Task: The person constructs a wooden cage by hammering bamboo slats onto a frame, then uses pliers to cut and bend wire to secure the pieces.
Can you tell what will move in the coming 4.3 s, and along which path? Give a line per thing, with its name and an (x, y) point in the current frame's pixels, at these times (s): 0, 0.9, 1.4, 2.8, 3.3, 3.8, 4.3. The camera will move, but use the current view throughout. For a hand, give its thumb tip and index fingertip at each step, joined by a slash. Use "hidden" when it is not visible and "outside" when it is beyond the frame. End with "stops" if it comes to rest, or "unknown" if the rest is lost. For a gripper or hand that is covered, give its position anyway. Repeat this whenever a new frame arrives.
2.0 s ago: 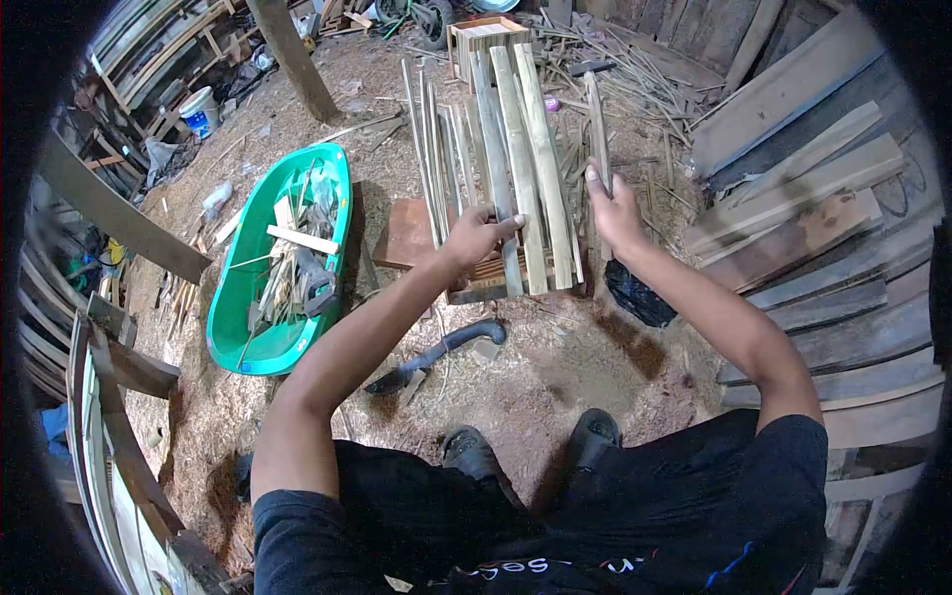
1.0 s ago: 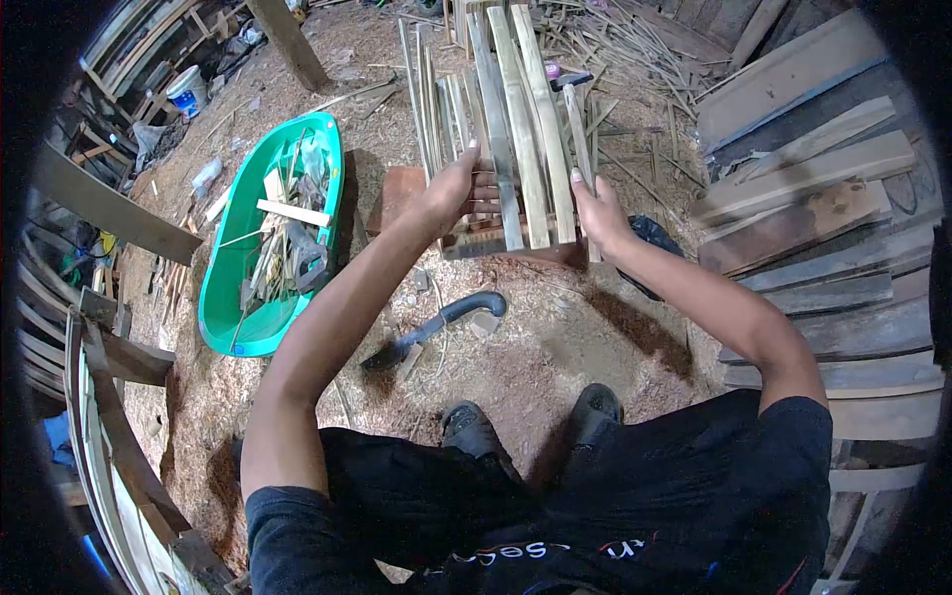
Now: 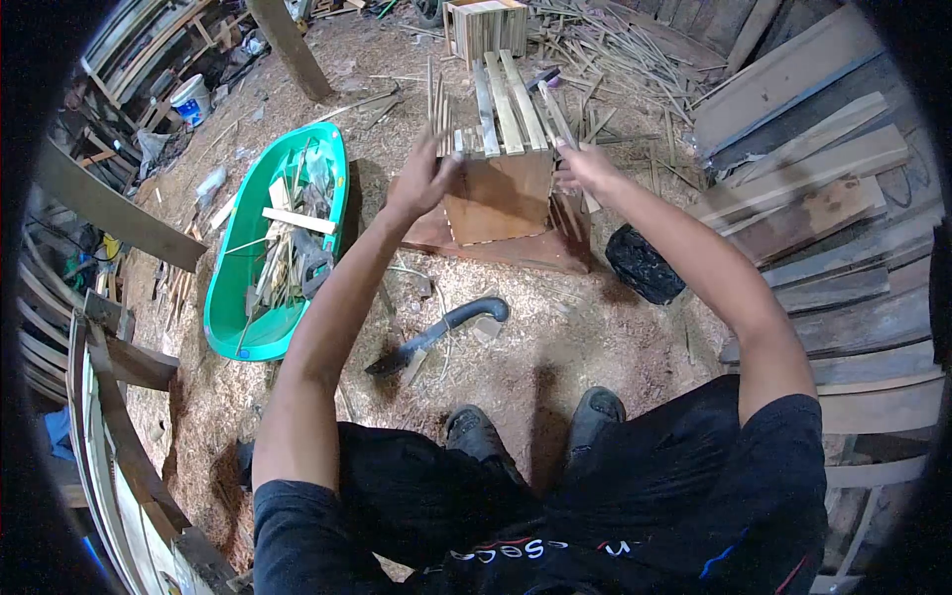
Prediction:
hammer with wooden handle: (564, 134) (633, 188) (618, 214) (606, 188) (628, 153) (622, 192) (625, 197)
left hand: (457, 156)/(442, 127) (453, 155)/(455, 168) (454, 151)/(455, 166) (452, 153)/(453, 167) (450, 156)/(449, 163) stops
right hand: (559, 140)/(559, 152) (635, 183)/(619, 198) (611, 213)/(609, 232) (623, 216)/(635, 221) (637, 189)/(643, 204) (625, 201)/(622, 216) (616, 202)/(616, 215)

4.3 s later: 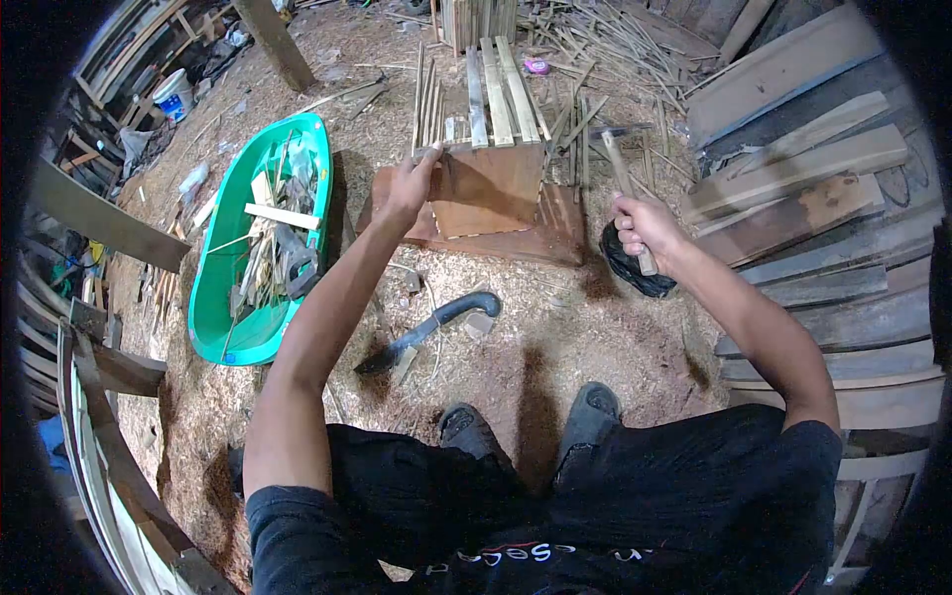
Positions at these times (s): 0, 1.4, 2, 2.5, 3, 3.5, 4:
hammer with wooden handle: (625, 190) (658, 224) (635, 239) (643, 217) (648, 200) (621, 198) (595, 188)
black plastic bag: (637, 262) (650, 247) (647, 248) (651, 248) (652, 250) (645, 252) (640, 246)
left hand: (439, 147)/(432, 154) (628, 251)/(630, 236) (620, 288)/(629, 273) (628, 246)/(625, 239) (631, 218)/(628, 215) (603, 222)/(595, 224) (557, 227)/(551, 231)
right hand: (615, 195)/(615, 209) (657, 250)/(655, 248) (635, 266)/(640, 264) (641, 240)/(643, 245) (640, 217)/(640, 230) (613, 213)/(618, 219) (582, 204)/(590, 210)

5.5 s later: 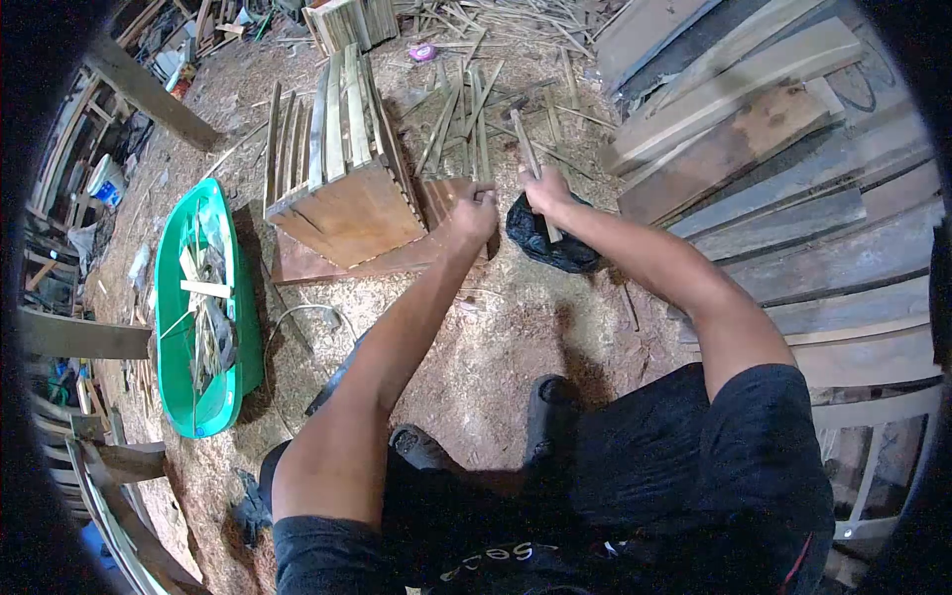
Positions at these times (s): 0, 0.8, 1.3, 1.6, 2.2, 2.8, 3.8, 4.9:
hammer with wooden handle: (533, 164) (543, 135) (397, 230) (332, 270) (316, 106) hidden hidden hidden
left hand: (492, 189)/(490, 188) (503, 165)/(501, 161) (349, 300)/(349, 293) (328, 328)/(325, 323) (215, 201)/(228, 196) unknown
right hand: (518, 169)/(529, 182) (528, 153)/(537, 169) (392, 269)/(403, 278) (337, 299)/(341, 297) (303, 150)/(315, 165) unknown

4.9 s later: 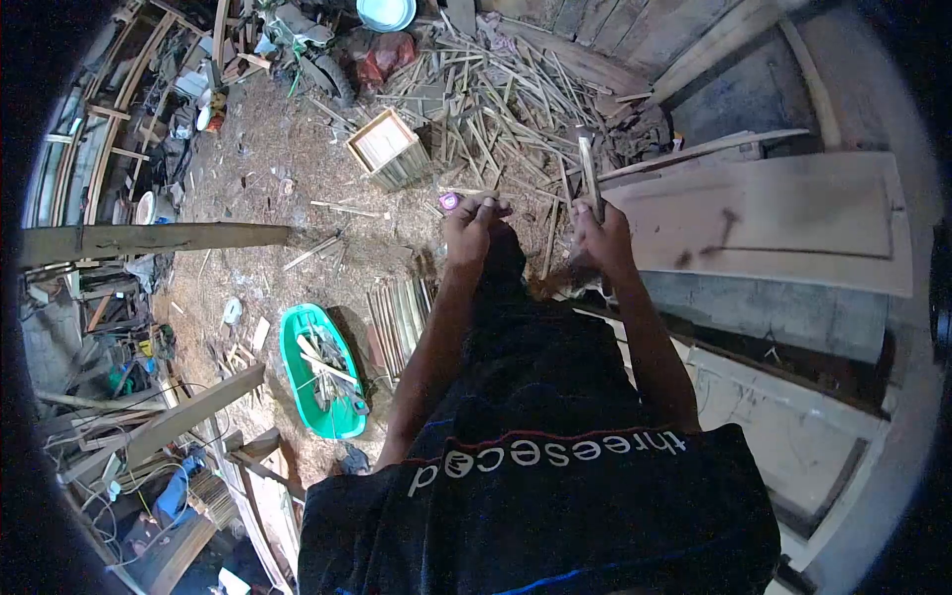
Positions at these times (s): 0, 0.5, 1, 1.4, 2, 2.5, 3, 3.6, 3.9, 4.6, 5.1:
hammer with wooden handle: (592, 186) (560, 72) (524, 88) (509, 107) (518, 68) outside (445, 39) (367, 163) (359, 195) (364, 263) (383, 279)
flat bamboo slat: hidden hidden (492, 58) (493, 87) (476, 35) outside (384, 126) (407, 298) (416, 303) (403, 355) (401, 345)
left hand: (492, 200)/(497, 195) (480, 88)/(485, 89) (485, 96)/(485, 97) (489, 114)/(491, 118) (477, 61)/(485, 64) outside (353, 117)/(370, 118) (403, 333)/(421, 308) (410, 336)/(408, 328) (412, 382)/(419, 374) (409, 364)/(412, 360)
right hand: (582, 205)/(580, 204) (554, 82)/(555, 90) (520, 93)/(525, 97) (509, 112)/(513, 109) (511, 71)/(511, 77) outside/(490, 1) (450, 49)/(454, 63) (383, 181)/(388, 182) (385, 208)/(377, 215) (380, 273)/(378, 271) (393, 285)/(392, 283)

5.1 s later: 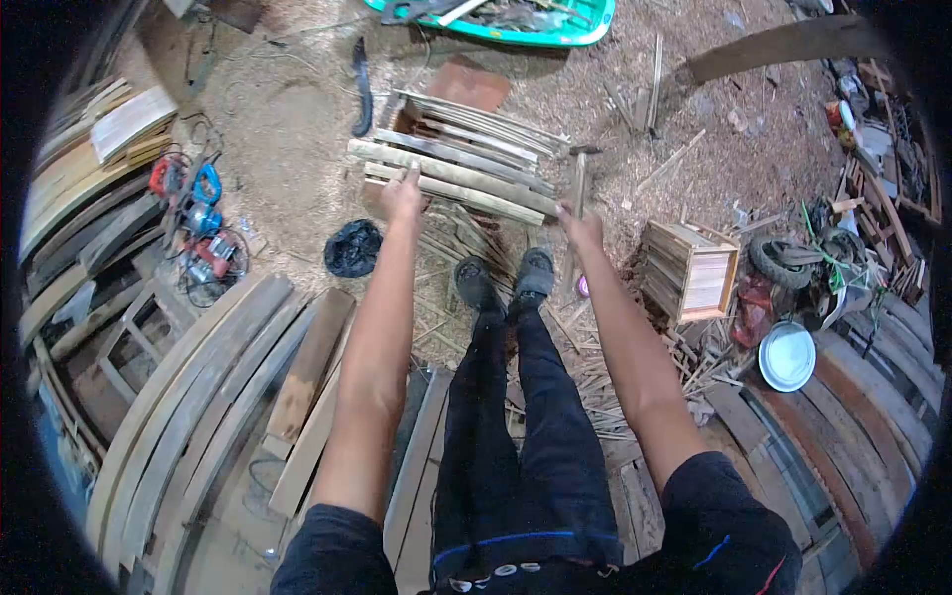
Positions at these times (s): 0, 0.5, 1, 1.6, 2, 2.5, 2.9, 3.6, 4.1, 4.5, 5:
hammer with wooden handle: (577, 201) (575, 190) (570, 188) (571, 186) (606, 155) (903, 229) hidden hidden hidden hidden hidden
flat bamboo slat: (455, 173) (464, 165) (464, 159) (465, 157) (433, 133) (121, 402) hidden hidden hidden hidden hidden
left hand: (414, 162)/(419, 165) (429, 151)/(434, 164) (429, 146)/(430, 160) (430, 143)/(430, 157) (372, 123)/(392, 135) (58, 392)/(71, 372) unknown
right hand: (557, 210)/(560, 207) (553, 193)/(556, 191) (550, 189)/(552, 188) (553, 185)/(555, 186) (581, 160)/(581, 155) (880, 271)/(826, 195) unknown

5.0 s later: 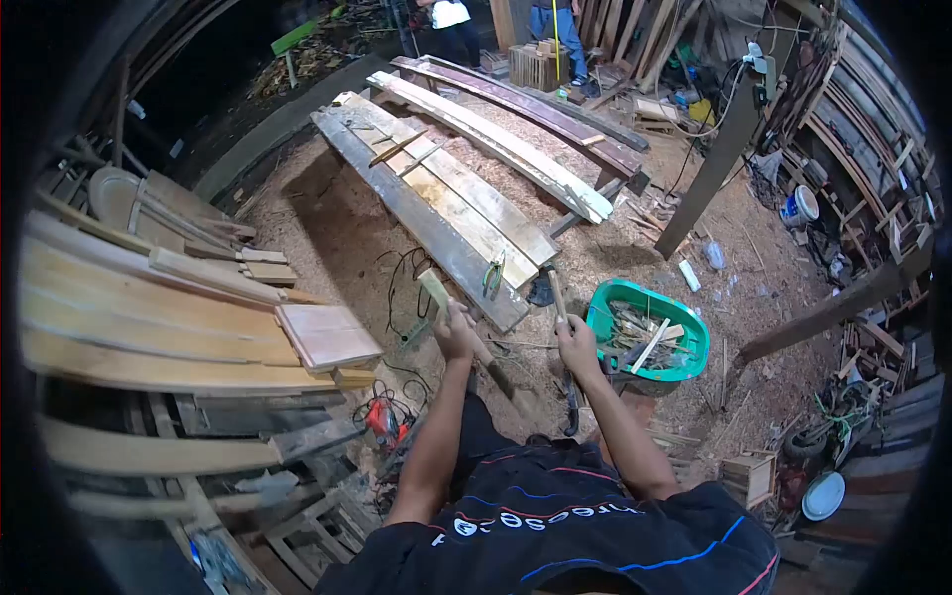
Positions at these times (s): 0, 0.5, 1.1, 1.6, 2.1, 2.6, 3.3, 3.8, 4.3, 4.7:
hammer with wooden handle: (562, 315) (515, 289) (524, 281) (528, 279) (529, 282) (534, 292) (536, 293) (543, 288) (540, 271) (538, 273)
flat bamboo slat: (478, 345) (479, 290) (480, 253) (480, 246) (480, 244) (479, 270) (481, 262) (493, 273) stops
green-handled pliers: (494, 275) (494, 275) (494, 275) (494, 275) (494, 275) (500, 257) (486, 249) stops
left hand: (446, 298)/(463, 308) (455, 254)/(455, 262) (504, 250)/(499, 248) (509, 245)/(505, 240) (508, 243)/(506, 236) (508, 264)/(501, 252) (511, 261)/(508, 247) (525, 268)/(526, 256) stops
right hand: (560, 320)/(561, 320) (509, 293)/(511, 296) (523, 277)/(524, 283) (526, 275)/(528, 279) (526, 279)/(528, 282) (529, 287)/(530, 292) (532, 292)/(532, 294) (538, 291)/(542, 291) (536, 277)/(540, 278) (537, 279)/(542, 278)

